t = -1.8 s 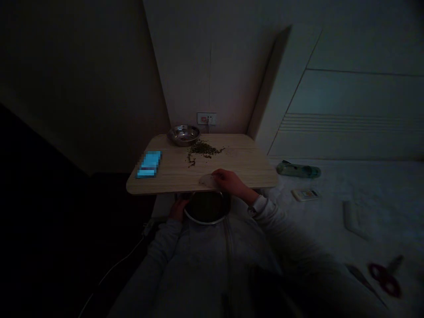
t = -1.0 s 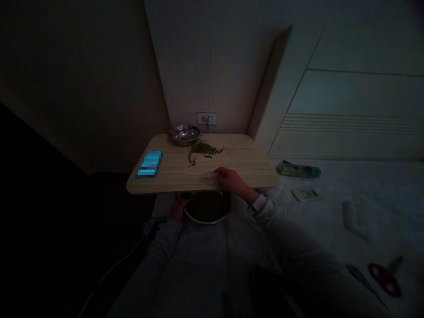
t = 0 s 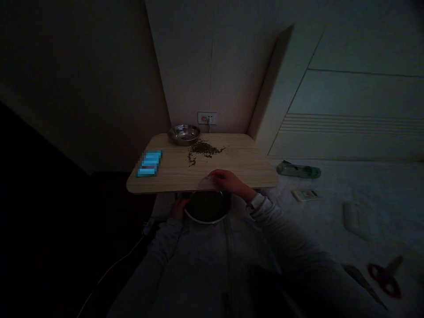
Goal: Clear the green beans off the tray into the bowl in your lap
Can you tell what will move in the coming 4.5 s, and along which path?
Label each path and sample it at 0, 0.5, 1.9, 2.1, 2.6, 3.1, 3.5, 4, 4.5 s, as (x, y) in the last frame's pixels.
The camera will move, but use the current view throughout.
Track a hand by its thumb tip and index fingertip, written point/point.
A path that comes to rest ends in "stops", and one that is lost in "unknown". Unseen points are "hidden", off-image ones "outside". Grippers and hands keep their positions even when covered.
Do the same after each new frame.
clear plastic scraper: (207, 183) (213, 173) (215, 177) (215, 177) (214, 177) (215, 177) (215, 177) (214, 177) (213, 180)
right hand: (213, 178)/(207, 177) (222, 172)/(216, 170) (224, 174)/(218, 171) (223, 174)/(218, 172) (222, 175)/(217, 172) (223, 175)/(218, 173) (224, 176)/(218, 173) (223, 175)/(217, 173) (222, 178)/(217, 176)

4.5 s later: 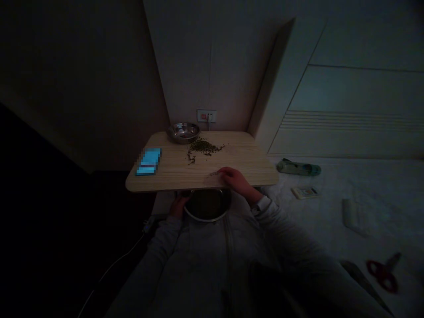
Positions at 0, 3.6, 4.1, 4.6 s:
clear plastic scraper: (213, 178) (225, 179) (218, 173) (223, 166)
right hand: (222, 176)/(216, 174) (234, 177)/(229, 175) (226, 173)/(221, 171) (231, 166)/(227, 163)

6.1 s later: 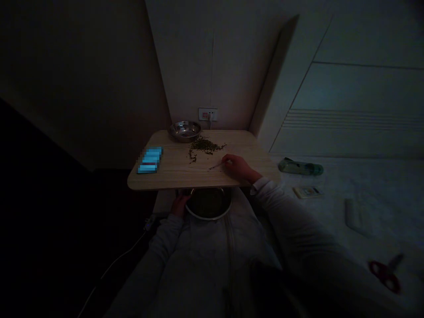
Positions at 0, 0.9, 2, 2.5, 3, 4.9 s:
clear plastic scraper: (217, 165) (227, 168) (229, 165) (211, 167) (201, 176) hidden
right hand: (227, 165)/(221, 164) (236, 169)/(232, 166) (238, 167)/(233, 163) (221, 167)/(215, 164) (213, 174)/(204, 172) (197, 149)/(192, 149)

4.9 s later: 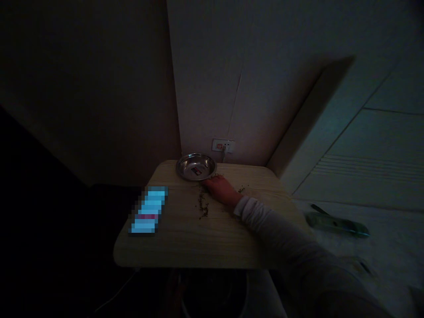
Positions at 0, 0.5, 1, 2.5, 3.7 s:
clear plastic scraper: hidden (199, 195) (203, 209) (211, 236) (235, 238)
right hand: (208, 187)/(202, 185) (212, 199)/(203, 198) (217, 212)/(207, 211) (225, 232)/(212, 234) (246, 250)/(240, 244)

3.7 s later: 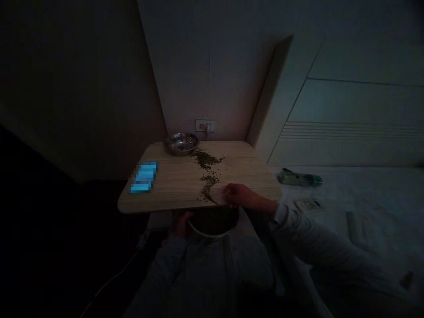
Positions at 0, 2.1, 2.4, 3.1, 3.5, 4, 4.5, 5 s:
clear plastic scraper: (218, 193) (207, 167) (195, 174) (197, 177) (198, 178) (210, 152) (204, 160) (204, 170)
large metal bowl of beans: hidden (201, 223) (197, 226) (194, 227) (200, 228) (206, 229) (212, 229) (211, 228)
pile of green beans: (206, 160) (206, 160) (206, 160) (206, 160) (206, 160) (206, 160) (202, 162) (199, 168)
right hand: (227, 201)/(222, 197) (211, 169)/(208, 170) (204, 173)/(199, 174) (196, 200)/(186, 201) (208, 178)/(201, 176) (217, 152)/(215, 152) (211, 165)/(209, 164) (212, 177)/(208, 176)

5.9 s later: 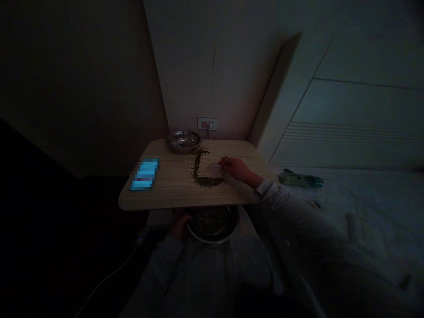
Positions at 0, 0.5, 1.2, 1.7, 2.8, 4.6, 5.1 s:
clear plastic scraper: (213, 170) (209, 178) (206, 198) (230, 172) (216, 195) (196, 181) (190, 179)
pile of green beans: (202, 177) (203, 180) (203, 179) (204, 180) (202, 181) (199, 187) (200, 189)
right hand: (222, 166)/(217, 165) (217, 178)/(214, 180) (214, 196)/(209, 197) (237, 172)/(234, 172) (223, 197)/(223, 197) (204, 178)/(199, 180) (196, 175)/(193, 176)

